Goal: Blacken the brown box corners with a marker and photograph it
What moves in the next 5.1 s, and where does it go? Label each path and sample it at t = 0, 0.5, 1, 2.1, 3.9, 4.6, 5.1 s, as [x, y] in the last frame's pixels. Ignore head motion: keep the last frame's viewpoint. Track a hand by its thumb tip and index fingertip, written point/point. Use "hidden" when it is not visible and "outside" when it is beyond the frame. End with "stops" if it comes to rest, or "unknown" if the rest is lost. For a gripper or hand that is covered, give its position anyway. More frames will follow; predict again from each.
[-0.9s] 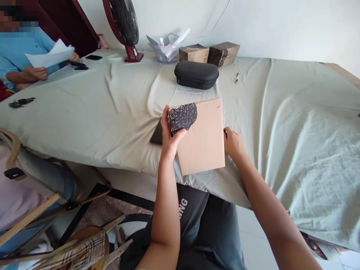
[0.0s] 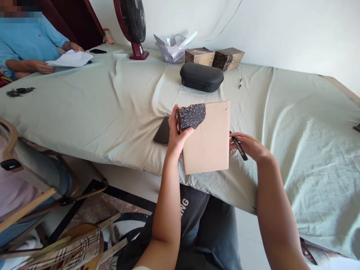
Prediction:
brown cardboard box with blackened corner: [205, 137] [204, 141] [196, 138] [203, 139] [203, 137] [206, 137] [206, 138]
black marker: [240, 148] [278, 105] [249, 106] [289, 112] [236, 138] [231, 138] [227, 132]
left hand: [192, 129]/[176, 106] [196, 135]/[173, 107] [210, 142]/[173, 103] [220, 149]/[193, 103] [187, 129]/[187, 114] [190, 128]/[190, 116] [189, 129]/[190, 117]
right hand: [235, 138]/[229, 138] [284, 82]/[238, 85] [230, 90]/[219, 100] [226, 117]/[242, 130] [239, 141]/[233, 137] [230, 140]/[224, 136] [228, 134]/[224, 136]

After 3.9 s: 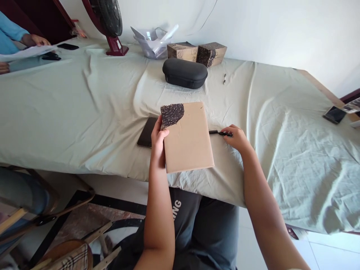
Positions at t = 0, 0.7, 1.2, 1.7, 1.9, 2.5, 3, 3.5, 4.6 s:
brown cardboard box with blackened corner: [187, 137] [190, 137] [191, 137] [195, 134] [200, 126] [205, 122] [201, 125] [205, 122] [200, 123]
black marker: [223, 133] [218, 134] [214, 128] [229, 135] stops
black smartphone: [147, 132] [147, 132] [147, 132] [147, 132] [153, 126] [148, 128] [168, 128] [185, 133] [145, 130]
left hand: [169, 130]/[169, 114] [172, 129]/[172, 115] [172, 130]/[172, 116] [178, 141]/[165, 110] [165, 126]/[156, 120] [160, 130]/[142, 131] [181, 135]/[161, 133] [200, 139]/[179, 133] [154, 131]/[141, 133]
right hand: [225, 137]/[219, 133] [217, 136]/[211, 132] [214, 131]/[211, 132] [212, 143]/[201, 128] [213, 138]/[205, 124] [214, 135]/[209, 123] [211, 139]/[210, 117] stops

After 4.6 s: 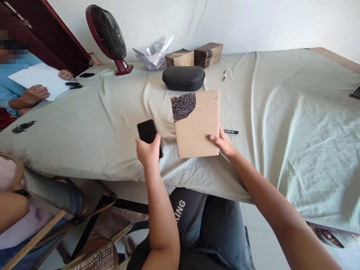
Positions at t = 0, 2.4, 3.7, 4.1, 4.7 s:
brown cardboard box with blackened corner: [197, 123] [194, 118] [191, 125] stops
black smartphone: [149, 136] [153, 142] stops
left hand: [157, 136]/[147, 139] [170, 133]/[173, 127] [176, 138]/[168, 118] [174, 136]/[171, 119] [170, 134]/[172, 120]

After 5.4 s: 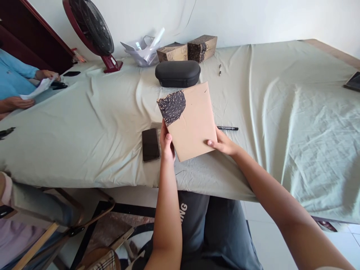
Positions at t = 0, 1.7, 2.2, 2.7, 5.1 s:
brown cardboard box with blackened corner: [189, 121] [190, 120] [188, 119] [186, 118] [210, 119]

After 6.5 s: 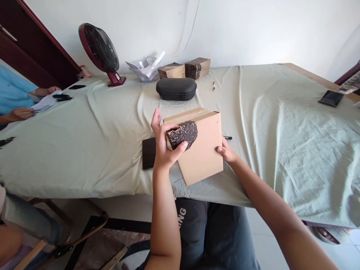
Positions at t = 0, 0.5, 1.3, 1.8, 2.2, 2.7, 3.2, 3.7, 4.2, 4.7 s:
brown cardboard box with blackened corner: [196, 146] [196, 146] [191, 137] [193, 138] [196, 139] [197, 140] [193, 140] [183, 137] [183, 138] [189, 136]
black marker: [228, 138] [228, 138] [228, 138] [232, 145] [236, 151] [241, 159] [203, 101] [175, 104] [179, 106] [186, 98]
left hand: [190, 143]/[178, 129] [187, 141]/[178, 132] [177, 144]/[172, 129] [177, 144]/[173, 128] [181, 144]/[174, 126] [182, 144]/[177, 127] [187, 147]/[171, 126] [199, 152]/[174, 123] [200, 151]/[175, 122] [202, 152]/[179, 123]
right hand: [216, 148]/[202, 134] [216, 147]/[203, 135] [209, 135]/[208, 126] [213, 137]/[210, 141] [214, 142]/[212, 140] [238, 150]/[232, 149] [209, 88]/[196, 100] [171, 108]/[180, 122] [174, 110]/[185, 123] [178, 104]/[192, 120]

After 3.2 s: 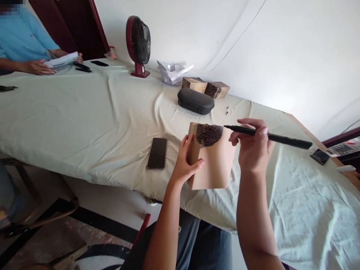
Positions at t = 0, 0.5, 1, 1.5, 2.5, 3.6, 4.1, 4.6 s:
brown cardboard box with blackened corner: [211, 156] [206, 151] [205, 151] [210, 151] [200, 150] [199, 144] stops
black marker: [268, 137] [251, 133] [246, 134] [257, 129] [261, 151] [239, 154] [232, 171] [220, 159]
left hand: [204, 160]/[193, 136] [215, 169]/[202, 135] [217, 169]/[203, 135] [216, 170]/[206, 137] [190, 155]/[178, 133] [182, 146]/[188, 144] [182, 146]/[188, 141] [183, 146]/[188, 141]
right hand: [261, 124]/[238, 126] [220, 127]/[217, 139] [217, 127]/[221, 142] [228, 126]/[228, 142] [246, 147]/[249, 143] [258, 155]/[235, 151] [225, 169]/[227, 167] [217, 161]/[216, 159]

